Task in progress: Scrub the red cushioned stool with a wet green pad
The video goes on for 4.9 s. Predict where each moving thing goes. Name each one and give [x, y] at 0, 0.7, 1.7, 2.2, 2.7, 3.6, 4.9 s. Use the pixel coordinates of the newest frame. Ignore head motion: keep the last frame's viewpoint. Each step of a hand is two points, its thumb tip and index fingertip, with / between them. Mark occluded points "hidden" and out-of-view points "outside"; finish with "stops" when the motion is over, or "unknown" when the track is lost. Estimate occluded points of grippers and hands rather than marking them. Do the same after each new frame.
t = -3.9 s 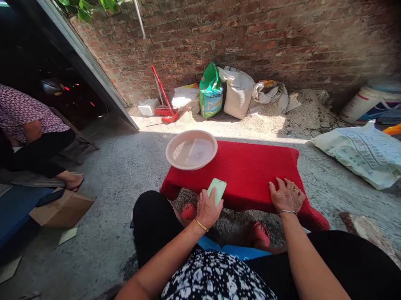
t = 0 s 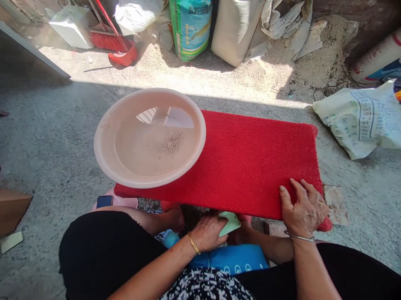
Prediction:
pale green scrub pad: [229, 223] [206, 205] [247, 247] [227, 270] [236, 235] [275, 226] [266, 210]
left hand: [227, 236]/[227, 225] [208, 221]/[206, 202] [244, 268]/[245, 245] outside/[230, 268] [210, 229]/[216, 207] [198, 185]/[198, 173] [197, 183]/[196, 173]
right hand: [283, 189]/[292, 180] [284, 188]/[291, 179] [287, 191]/[288, 182] outside/[229, 252] [238, 259]/[234, 230] [267, 240]/[277, 221] [261, 224]/[268, 208]

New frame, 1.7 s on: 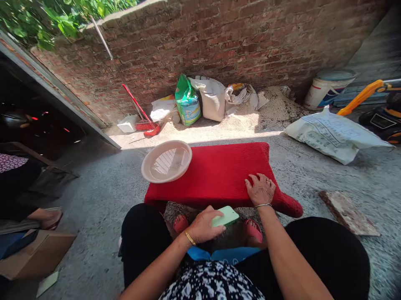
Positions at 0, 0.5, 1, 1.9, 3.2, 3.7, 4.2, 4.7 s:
pale green scrub pad: [225, 217] [207, 221] [213, 205] [240, 199] [234, 191] [274, 193] [218, 188] [265, 186]
left hand: [223, 230]/[225, 217] [204, 235]/[210, 223] [195, 196]/[200, 189] [193, 185]/[194, 180] stops
right hand: [247, 179]/[250, 175] [216, 230]/[211, 216] [214, 215]/[214, 204] [234, 206]/[244, 198] [232, 200]/[236, 190] [265, 197]/[274, 195] [218, 196]/[220, 187] [255, 190]/[266, 188]

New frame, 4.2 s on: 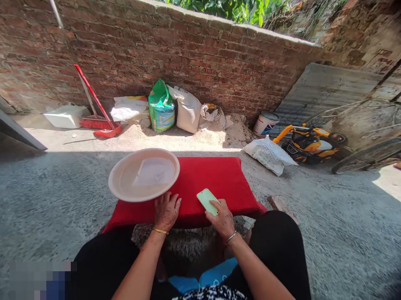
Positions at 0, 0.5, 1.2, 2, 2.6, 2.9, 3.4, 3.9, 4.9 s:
pale green scrub pad: [209, 201] [249, 197] [246, 196] [236, 192] [212, 191] [216, 191] [255, 191] [196, 195] [223, 185]
right hand: [209, 210]/[210, 200] [243, 201]/[248, 198] [242, 198]/[247, 197] [232, 196]/[237, 193] [211, 200]/[214, 193] [215, 199]/[217, 192] [250, 192]/[255, 193] [197, 205]/[198, 195] [222, 193]/[226, 187]

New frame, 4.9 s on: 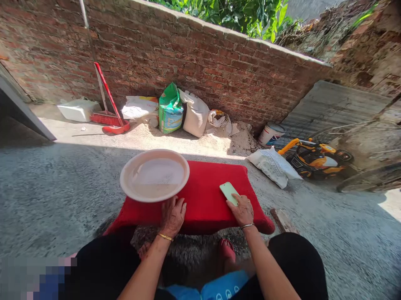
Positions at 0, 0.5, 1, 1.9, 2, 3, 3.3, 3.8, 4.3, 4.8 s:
pale green scrub pad: [230, 193] [204, 197] [242, 195] [199, 196] [193, 197] [231, 183] [191, 199] [246, 182] [220, 186] [255, 189]
left hand: [184, 204]/[184, 199] [179, 203]/[181, 199] [175, 203]/[178, 199] [166, 205]/[170, 202] [167, 205]/[171, 203] [168, 209]/[169, 207] [175, 211]/[176, 210] [177, 209]/[178, 208] [171, 213]/[172, 206] [201, 210]/[201, 202]
right hand: [229, 201]/[232, 196] [205, 205]/[207, 197] [236, 197]/[241, 195] [201, 204]/[203, 197] [195, 205]/[197, 198] [230, 189]/[231, 186] [196, 209]/[194, 199] [245, 187]/[249, 184] [221, 193]/[224, 187] [254, 197]/[255, 194]

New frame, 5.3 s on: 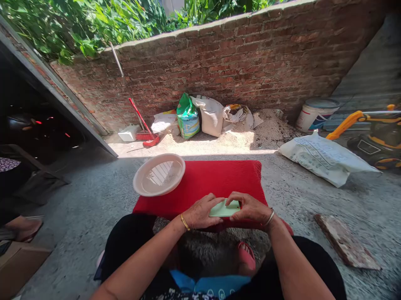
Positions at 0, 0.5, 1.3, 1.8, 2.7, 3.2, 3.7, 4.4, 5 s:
pale green scrub pad: [224, 208] [196, 172] [204, 165] [197, 165] [233, 164] [204, 175] [212, 179] [230, 178] [238, 166]
left hand: [222, 221]/[227, 201] [202, 176]/[196, 172] [210, 169]/[203, 165] [205, 167]/[197, 164] [240, 168]/[232, 165] [210, 180]/[202, 175] [217, 188]/[210, 180] [234, 186]/[228, 179] [242, 171]/[236, 166]
right hand: [229, 216]/[226, 207] [252, 192]/[259, 188] stops

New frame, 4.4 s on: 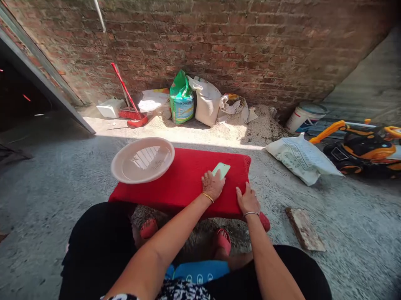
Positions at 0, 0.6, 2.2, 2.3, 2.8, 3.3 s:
pale green scrub pad: [221, 172] [230, 160] [205, 212] [213, 198] [254, 185] hidden
left hand: [223, 180]/[218, 172] [233, 165]/[227, 159] [202, 213]/[206, 209] [193, 207]/[197, 198] [166, 210]/[169, 195] [163, 207]/[166, 193]
right hand: [238, 188]/[248, 183] [239, 187]/[247, 183] [208, 213]/[201, 203] [213, 202]/[210, 194] [249, 188]/[253, 184] unknown

